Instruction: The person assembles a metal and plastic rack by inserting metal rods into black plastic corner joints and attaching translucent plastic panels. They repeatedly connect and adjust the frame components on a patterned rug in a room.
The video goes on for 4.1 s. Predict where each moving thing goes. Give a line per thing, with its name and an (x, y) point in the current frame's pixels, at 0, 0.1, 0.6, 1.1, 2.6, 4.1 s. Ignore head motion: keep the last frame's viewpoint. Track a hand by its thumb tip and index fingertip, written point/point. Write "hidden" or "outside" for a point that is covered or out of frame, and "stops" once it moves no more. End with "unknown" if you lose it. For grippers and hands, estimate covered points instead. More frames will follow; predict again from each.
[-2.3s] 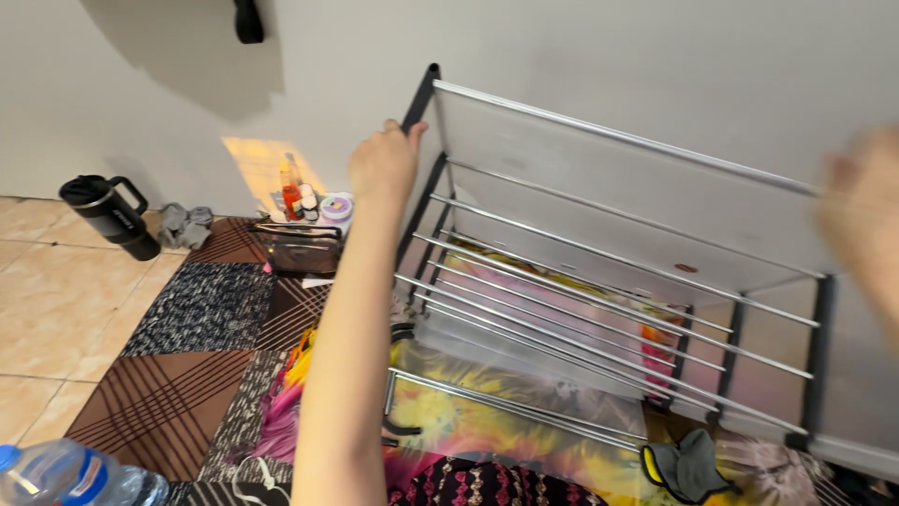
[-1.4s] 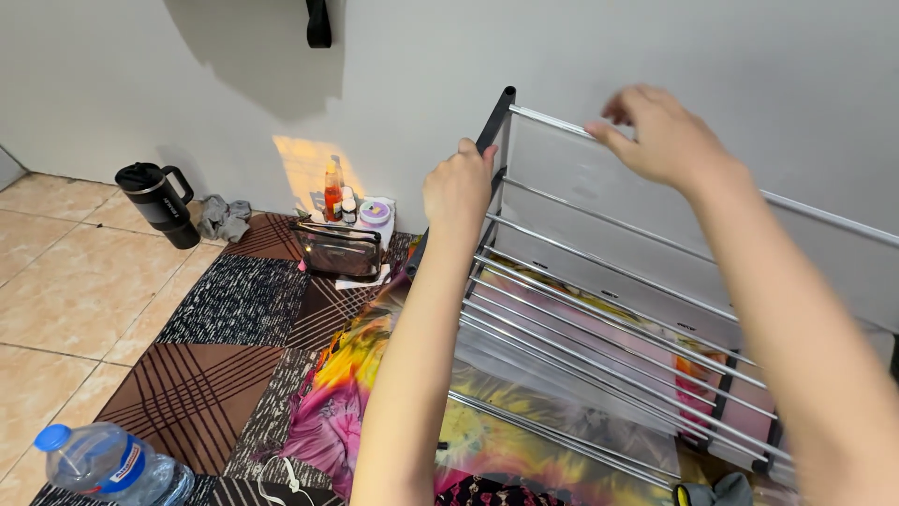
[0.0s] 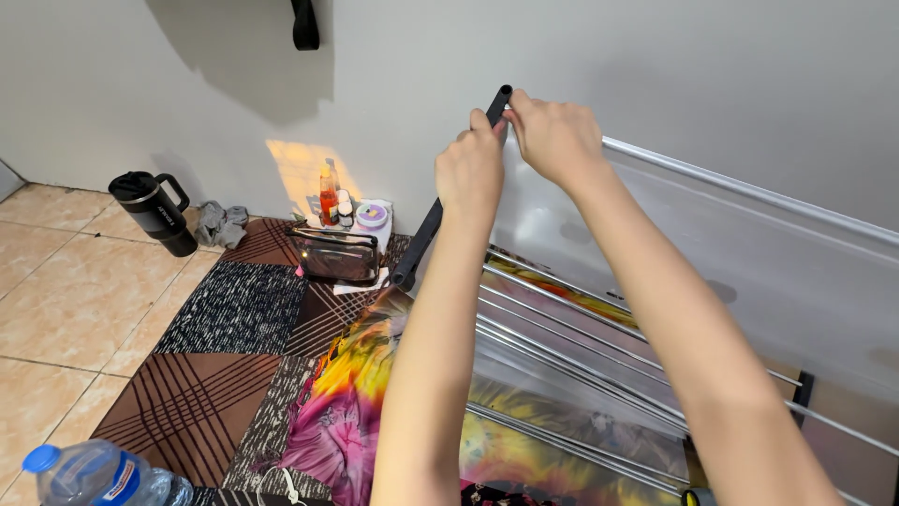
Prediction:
metal shoe rack with black plastic joints: (611, 337) (617, 338) (644, 328) (649, 333) (664, 318) (631, 339)
translucent plastic panel with slots: (688, 246) (686, 247) (697, 243) (691, 246) (734, 256) (711, 253)
silver metal rod: (716, 180) (714, 184) (738, 198) (729, 201) (795, 220) (740, 179)
left hand: (502, 125)/(477, 135) (504, 126)/(479, 138) (492, 137)/(473, 142) (487, 139)/(468, 141) (496, 141)/(473, 146) (516, 112)/(501, 118)
right hand: (511, 114)/(523, 114) (513, 115)/(528, 114) (549, 145)/(562, 139) (725, 231)/(699, 202) (526, 130)/(536, 133) (531, 106)/(538, 114)

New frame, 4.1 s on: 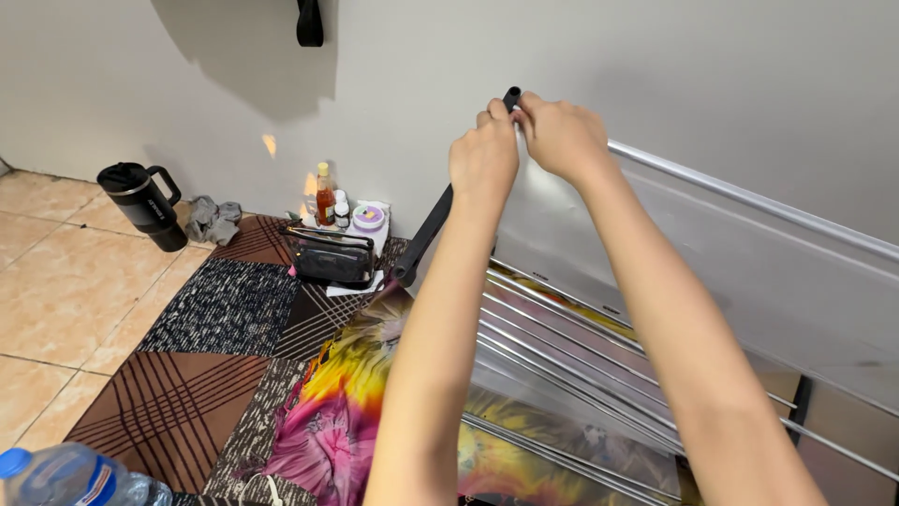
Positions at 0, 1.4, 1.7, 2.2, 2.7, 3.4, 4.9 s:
metal shoe rack with black plastic joints: (618, 344) (608, 349) (604, 347) (602, 357) (603, 379) (603, 350) (581, 321)
translucent plastic panel with slots: (695, 260) (686, 284) (684, 275) (665, 294) (659, 328) (645, 291) (632, 244)
silver metal rod: (723, 187) (712, 218) (698, 194) (683, 239) (683, 260) (683, 249) (658, 203)
left hand: (507, 119)/(492, 124) (487, 139)/(472, 151) (473, 124)/(458, 135) (467, 168)/(448, 169) (465, 158)/(445, 170) (458, 148)/(441, 162) (710, 310)/(760, 285)
right hand: (521, 112)/(528, 121) (492, 134)/(502, 157) (477, 119)/(495, 131) (470, 165)/(480, 170) (476, 179)/(495, 180) (470, 172)/(495, 165) outside

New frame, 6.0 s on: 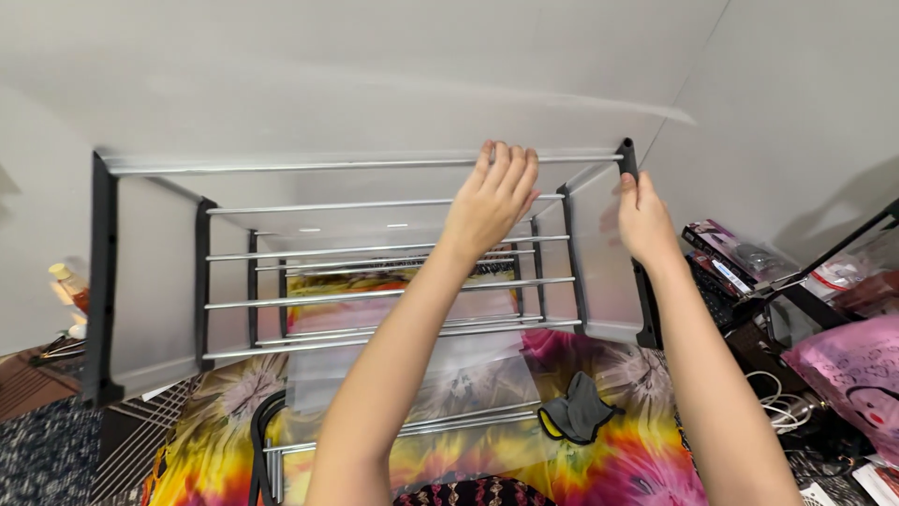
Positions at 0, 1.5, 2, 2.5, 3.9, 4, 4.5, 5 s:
metal shoe rack with black plastic joints: (386, 274) (381, 301) (387, 304) (392, 313) (385, 310) (385, 311) stops
translucent plastic panel with slots: (372, 197) (338, 216) (350, 231) (354, 237) (344, 233) (343, 237) (338, 245) (339, 249)
silver metal rod: (372, 164) (337, 169) (350, 175) (354, 170) (342, 170) (342, 171) (336, 178) (337, 180)
left hand: (532, 181)/(520, 147) (627, 147)/(600, 168) (629, 144)/(600, 165) (604, 172)/(602, 153) (598, 171)/(614, 145) (603, 164)/(613, 143) (597, 173)/(607, 153) (605, 178)/(616, 158)
right hand: (626, 173)/(618, 194) (618, 173)/(636, 171) (620, 169)/(634, 174) (630, 167)/(633, 171) (637, 158)/(620, 176) (635, 157)/(620, 173) (614, 127)/(605, 139) (615, 128)/(611, 140)

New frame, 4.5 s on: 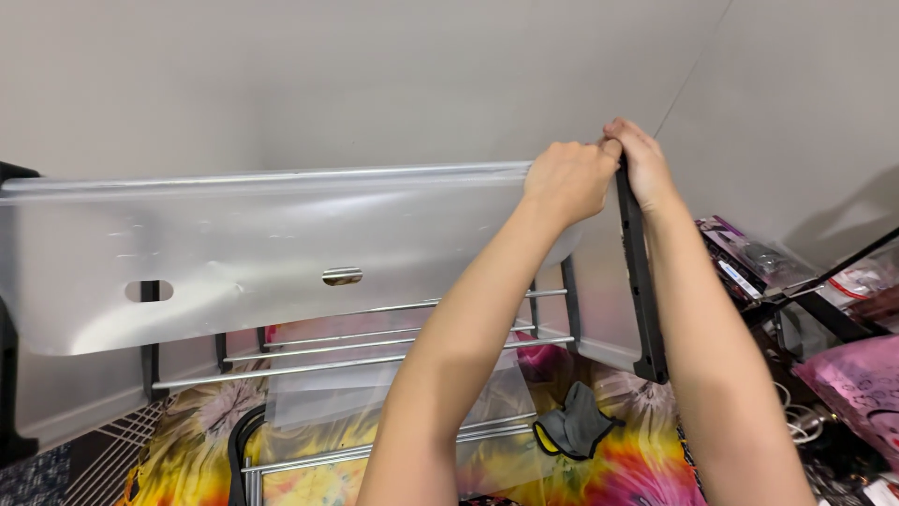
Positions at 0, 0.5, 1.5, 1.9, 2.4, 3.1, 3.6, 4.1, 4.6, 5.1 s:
metal shoe rack with black plastic joints: (365, 323) (365, 325) (367, 301) (367, 304) (377, 308) (365, 319) (371, 319) (365, 312) (367, 315) (332, 335)
translucent plastic panel with slots: (316, 250) (317, 255) (342, 215) (349, 211) (357, 216) (399, 216) (368, 235) (451, 243) (453, 247) (441, 258)
silver metal rod: (316, 176) (317, 178) (339, 151) (341, 148) (341, 147) (384, 148) (360, 171) (375, 163) (375, 168) (363, 177)
left hand: (594, 175)/(606, 153) (602, 180)/(615, 159) (605, 153)/(591, 141) (482, 144)/(456, 140) (377, 144)/(358, 112) (76, 216)/(52, 241) (75, 227)/(47, 246) (79, 224)/(56, 244) (82, 222)/(63, 248) (74, 219)/(69, 252)
right hand: (613, 124)/(604, 137) (615, 126)/(610, 139) (633, 108)/(628, 135) (671, 92)/(635, 115) (612, 118)/(616, 137) (413, 171)/(443, 150) (294, 173)/(309, 160) (379, 167)/(397, 157) (295, 151)/(322, 136) (89, 172)/(131, 170)

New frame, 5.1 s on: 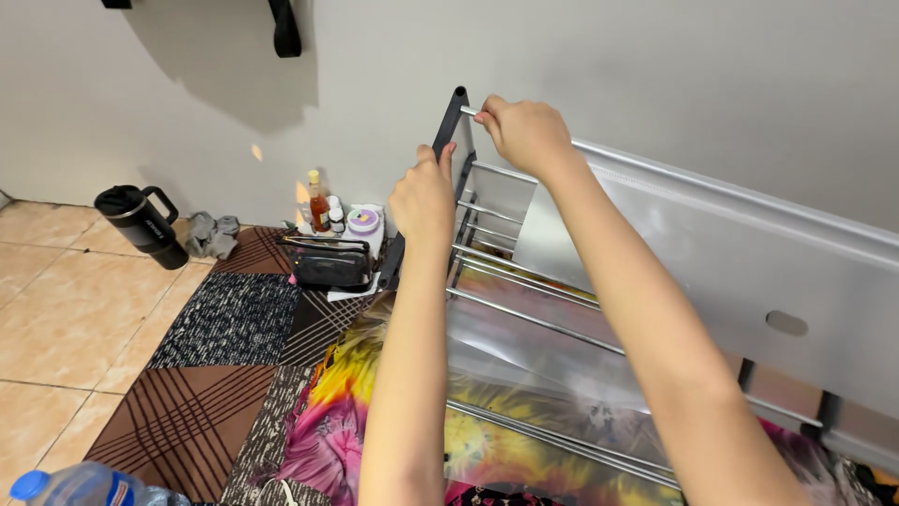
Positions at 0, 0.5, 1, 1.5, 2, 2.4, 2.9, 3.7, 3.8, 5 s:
metal shoe rack with black plastic joints: (590, 309) (556, 308) (565, 309) (593, 288) (717, 308) (766, 302) (828, 370) stops
translucent plastic panel with slots: (751, 281) (765, 287) (753, 320) (796, 276) outside (822, 189) (722, 188) (757, 212) (735, 209) (656, 264)
silver metal rod: (695, 183) (707, 187) (708, 227) (767, 189) (837, 190) (742, 193) (705, 201) (693, 208) (676, 205) (708, 290)
left hand: (450, 146)/(426, 168) (455, 156)/(433, 173) (468, 136)/(451, 135) (431, 131)/(411, 111) (467, 98)/(434, 74) (483, 130)/(447, 96) (590, 195)/(562, 191) (670, 283)/(678, 280) (656, 296)/(664, 290) (594, 351)/(551, 318)
right hand: (477, 115)/(495, 122) (475, 115)/(492, 128) (472, 134)/(487, 147) (556, 121)/(565, 118) (570, 268)/(562, 261) (579, 421)/(579, 404) (601, 436)/(595, 416) (644, 432)/(609, 400) (663, 445)/(628, 416) (671, 335)/(671, 315)

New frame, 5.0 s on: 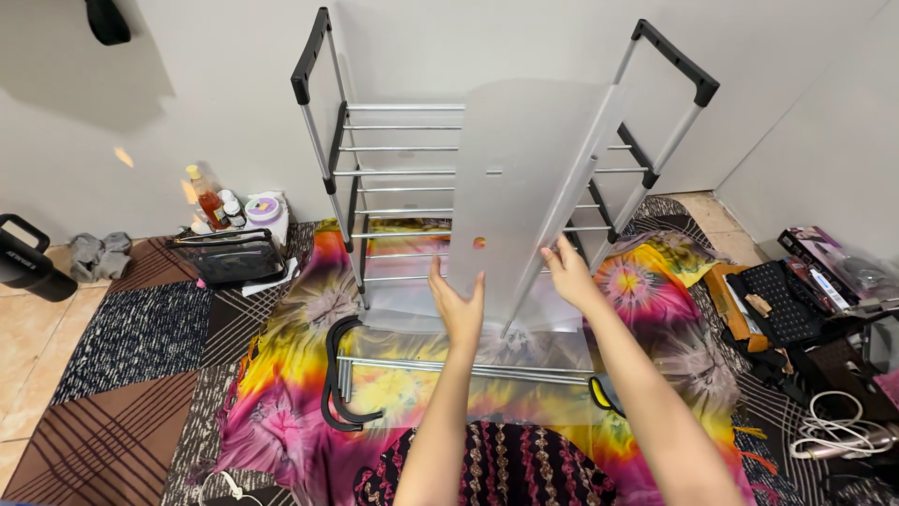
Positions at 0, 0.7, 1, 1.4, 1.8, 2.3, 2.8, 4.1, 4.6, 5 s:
translucent plastic panel with slots: (517, 190) (436, 206) (366, 184) (411, 263) (407, 273) (407, 276) (418, 274) (405, 293) (463, 245) (511, 235)
silver metal rod: (565, 204) (471, 164) (423, 144) (440, 224) (455, 234) (571, 244) (680, 253) (793, 265) (683, 220) (624, 223)
left hand: (479, 276)/(438, 257) (401, 225)/(405, 217) (399, 221)/(345, 218) (525, 244)/(513, 232) (513, 247)/(496, 239) (512, 246)/(494, 238) (516, 246)/(500, 238) (501, 254)/(500, 242) (455, 225)/(451, 222) (463, 217)/(466, 208)
right hand: (544, 249)/(544, 233) (566, 282)/(564, 278) (588, 278)/(583, 283) (633, 275)/(635, 273) (654, 265)/(658, 254) (662, 261)/(663, 249) (644, 254)/(640, 245) (646, 259)/(643, 249) (683, 239)/(677, 231) (588, 241)/(598, 208)

